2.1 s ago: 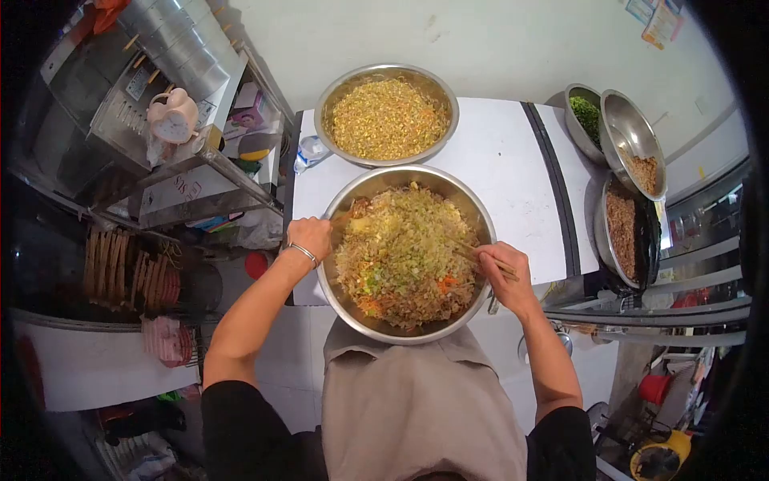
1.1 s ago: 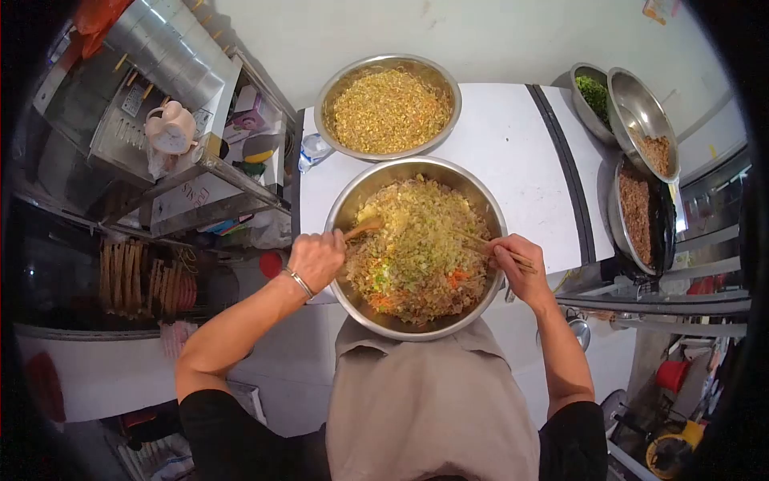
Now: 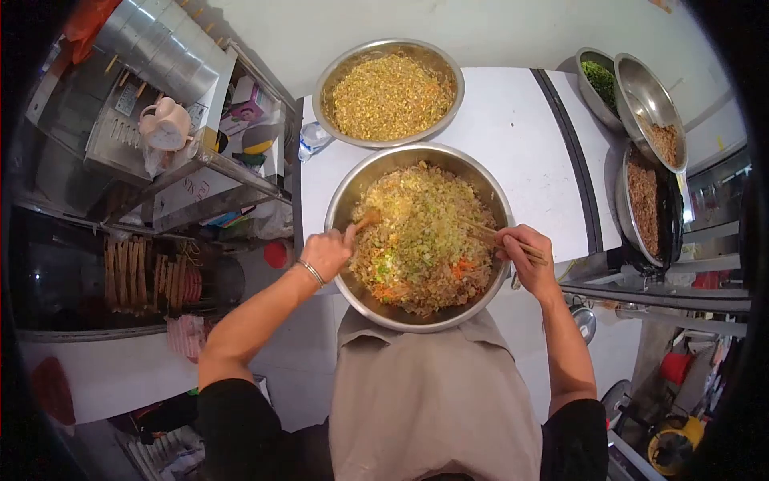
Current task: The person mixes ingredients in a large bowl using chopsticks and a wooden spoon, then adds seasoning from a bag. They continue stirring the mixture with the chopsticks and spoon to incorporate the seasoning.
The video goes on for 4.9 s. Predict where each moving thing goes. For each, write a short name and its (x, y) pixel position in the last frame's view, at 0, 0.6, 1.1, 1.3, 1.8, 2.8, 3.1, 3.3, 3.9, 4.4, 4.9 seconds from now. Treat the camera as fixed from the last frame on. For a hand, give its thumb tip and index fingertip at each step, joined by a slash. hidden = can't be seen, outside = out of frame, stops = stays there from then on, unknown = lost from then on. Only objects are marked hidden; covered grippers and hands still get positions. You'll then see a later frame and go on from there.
wooden spoon: (356, 228) (354, 223) (353, 223) (351, 223) (345, 212) (355, 219) (349, 220) (374, 201) (374, 203) (366, 230) (335, 238)
pair of wooden chopsticks: (503, 239) (506, 241) (513, 234) (500, 208) (487, 189) (485, 206) (478, 215) (471, 187) (458, 200) (473, 211) (502, 230)
left hand: (337, 248)/(348, 225) (337, 248)/(346, 223) (334, 252)/(335, 235) (342, 229)/(336, 231) (342, 223)/(343, 219) (353, 230)/(353, 229) (344, 226)/(344, 226) (370, 209)/(364, 210) (373, 210)/(376, 204) (363, 232)/(359, 233) (324, 244)/(315, 240)
right hand: (508, 236)/(500, 237) (510, 241)/(502, 243) (515, 232)/(507, 232) (495, 205)/(490, 207) (483, 189)/(481, 186) (480, 202)/(474, 209) (476, 205)/(467, 207) (469, 181)/(463, 184) (462, 200)/(457, 202) (473, 204)/(466, 209) (507, 224)/(501, 233)

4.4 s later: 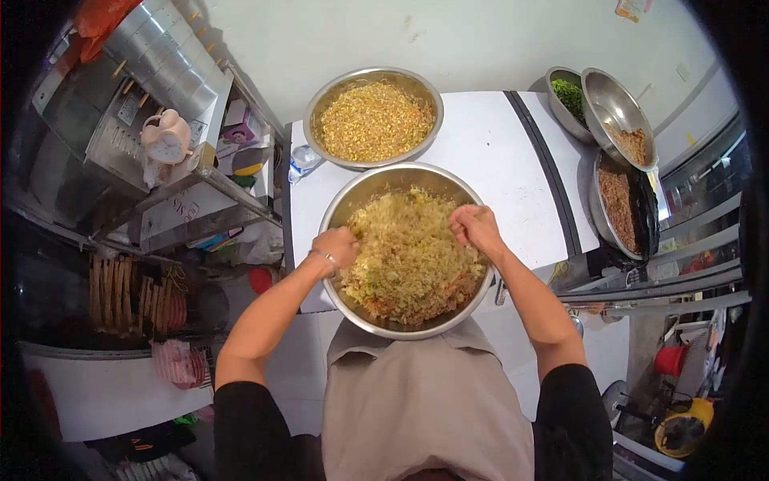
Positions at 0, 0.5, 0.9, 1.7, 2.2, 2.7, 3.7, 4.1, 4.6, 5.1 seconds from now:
wooden spoon: (357, 244) (330, 251) (353, 243) (351, 241) (348, 266) (352, 274) (346, 266) (338, 274) (348, 267) (334, 273)
pair of wooden chopsticks: (457, 221) (486, 234) (445, 233) (462, 241) (471, 259) (461, 283) (458, 277) (468, 284) (462, 264) (477, 273)
left hand: (355, 246)/(350, 248) (320, 256)/(310, 254) (351, 249)/(348, 249) (337, 245)/(331, 246) (342, 267)/(339, 270) (350, 277)/(342, 279) (342, 268)/(339, 269) (326, 273)/(318, 272) (339, 268)/(333, 273) (315, 280)/(314, 274)
right hand: (457, 214)/(450, 220) (489, 228)/(485, 237) (448, 223)/(444, 234) (464, 231)/(458, 242) (470, 248)/(462, 257) (462, 269)/(455, 278) (458, 262)/(452, 270) (471, 269)/(467, 281) (460, 250)/(453, 262) (479, 264)/(478, 268)

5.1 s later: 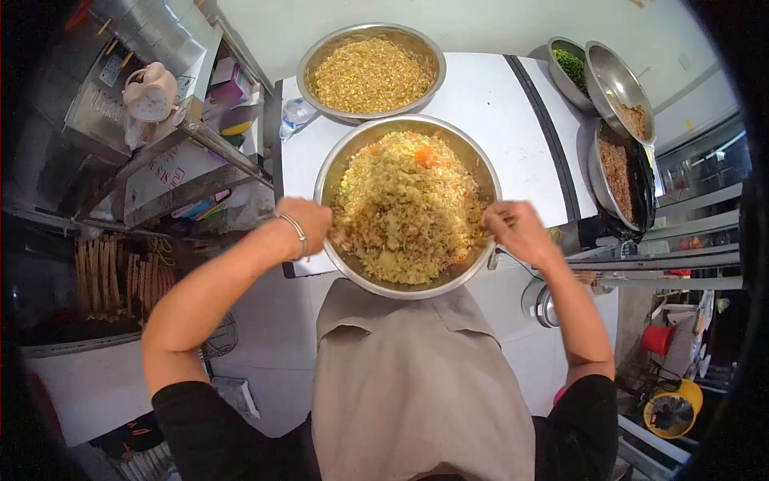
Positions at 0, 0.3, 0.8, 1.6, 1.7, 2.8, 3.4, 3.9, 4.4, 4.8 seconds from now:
wooden spoon: (335, 228) (367, 246) (349, 201) (359, 241) (361, 236) (345, 209) (367, 226) (354, 208) (346, 160) (329, 203)
pair of wooden chopsticks: (489, 227) (466, 233) (462, 184) (469, 228) (468, 224) (489, 189) (473, 203) (447, 197) (485, 169) (491, 184)
left hand: (314, 236)/(313, 230) (364, 245)/(357, 250) (341, 210)/(333, 208) (354, 236)/(345, 241) (357, 235)/(348, 243) (328, 217)/(323, 218) (361, 229)/(354, 236) (338, 214)/(335, 211) (329, 179)/(330, 165) (318, 215)/(310, 217)
right hand: (491, 218)/(489, 222) (465, 218)/(458, 228) (467, 190)/(461, 183) (469, 214)/(461, 222) (467, 210)/(459, 220) (490, 181)/(486, 188) (467, 193)/(459, 201) (451, 201)/(446, 197) (488, 171)/(480, 167) (493, 182)/(485, 185)

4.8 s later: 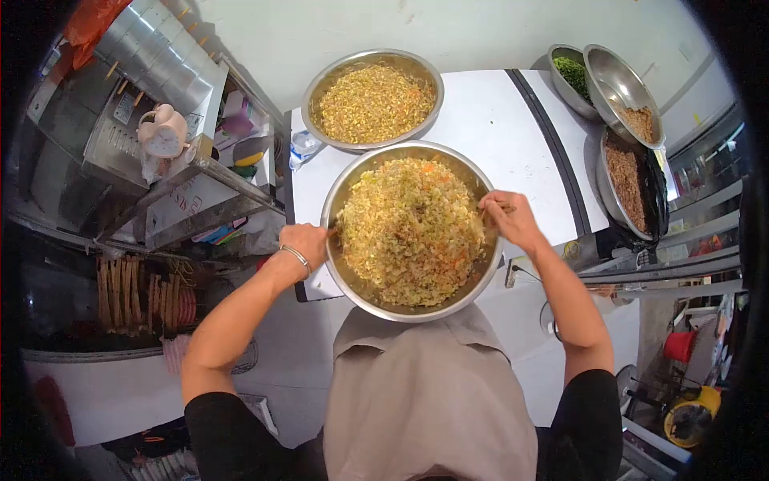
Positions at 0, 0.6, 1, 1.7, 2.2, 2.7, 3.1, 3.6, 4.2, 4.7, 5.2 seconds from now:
wooden spoon: (332, 233) (336, 262) (361, 261) (367, 256) (342, 248) (356, 245) (338, 241) (342, 230) (363, 212) (367, 205) (355, 242)
pair of wooden chopsticks: (488, 208) (484, 236) (459, 232) (474, 225) (466, 227) (458, 206) (474, 173) (462, 166) (429, 175) (428, 181) (457, 198)
left hand: (322, 245)/(314, 247) (330, 264)/(322, 262) (358, 264)/(356, 268) (358, 261)/(351, 266) (334, 258)/(326, 260) (354, 248)/(348, 255) (337, 248)/(329, 255) (339, 234)/(335, 240) (359, 221)/(356, 220) (362, 222)/(358, 226) (352, 249)/(347, 256)
right hand: (489, 206)/(483, 209) (480, 226)/(478, 234) (455, 220)/(450, 231) (465, 217)/(462, 220) (470, 236)/(465, 233) (459, 200)/(453, 203) (478, 171)/(474, 170) (459, 164)/(455, 165) (434, 172)/(431, 175) (431, 181)/(428, 179) (453, 186)/(451, 197)

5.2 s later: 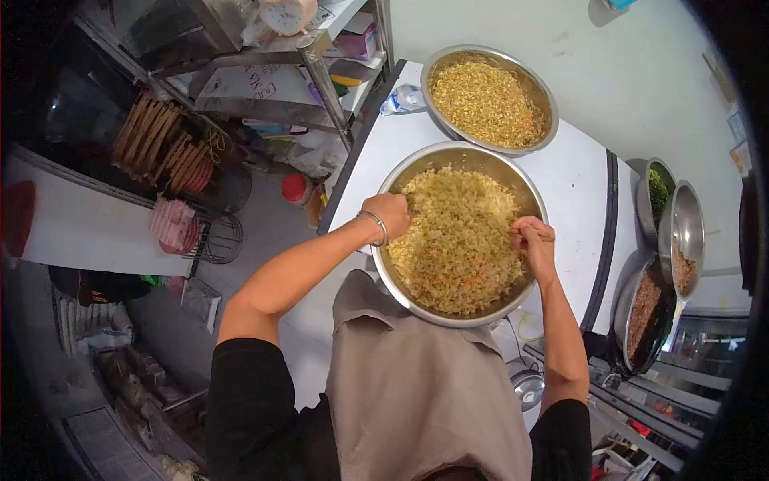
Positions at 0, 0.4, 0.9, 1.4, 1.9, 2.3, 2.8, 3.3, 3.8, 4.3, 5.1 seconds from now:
wooden spoon: (411, 214) (390, 212) (411, 200) (419, 232) (402, 248) (414, 232) (416, 193) (401, 240) (428, 226) (438, 262) (464, 282)
pair of wooden chopsticks: (520, 233) (538, 258) (534, 251) (521, 267) (508, 290) (530, 255) (534, 249) (502, 277) (513, 275) stops
left hand: (405, 219)/(396, 221) (380, 217)/(374, 214) (403, 209)/(388, 199) (415, 231)/(402, 233) (393, 245)/(383, 241) (404, 229)/(393, 230) (392, 201)/(390, 199) (395, 242)/(380, 237) (418, 227)/(412, 220) (433, 314)/(440, 291) (367, 273)/(372, 262)
right hand: (524, 221)/(516, 229) (543, 253)/(536, 260) (539, 248)/(532, 256) (526, 253)/(515, 258) (511, 279)/(502, 283) (527, 242)/(516, 245) (535, 254)/(530, 251) (505, 265)/(496, 269) (508, 277)/(508, 272) (457, 304)/(439, 309) (476, 313)/(477, 305)

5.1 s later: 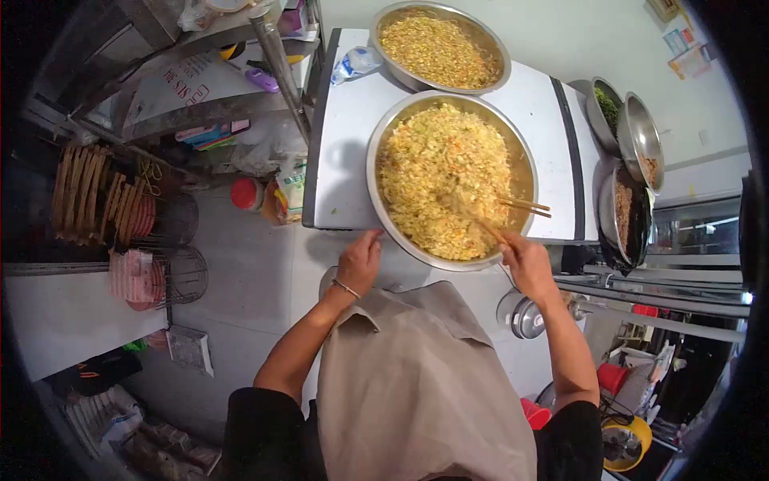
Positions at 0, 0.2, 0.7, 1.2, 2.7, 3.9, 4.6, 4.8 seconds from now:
wooden spoon: (483, 222) (481, 227) (473, 247) (485, 240) (476, 242) (434, 186) (399, 137) (398, 136)
pair of wooden chopsticks: (523, 206) (523, 206) (523, 206) (523, 206) (523, 206) (523, 206) (558, 196) (555, 183)
left hand: (380, 246)/(379, 234) (392, 235)/(396, 237) (396, 233)/(400, 239) (395, 232)/(399, 240) (388, 250)/(392, 256) (416, 203)/(420, 217) (383, 156)/(375, 152) (382, 153)/(374, 151)
right hand: (506, 247)/(503, 239) (511, 258)/(500, 233) (495, 256)/(475, 243) (508, 253)/(488, 241) (503, 252)/(500, 253) (528, 245)/(535, 233) (568, 200)/(569, 197) (568, 183)/(566, 183)

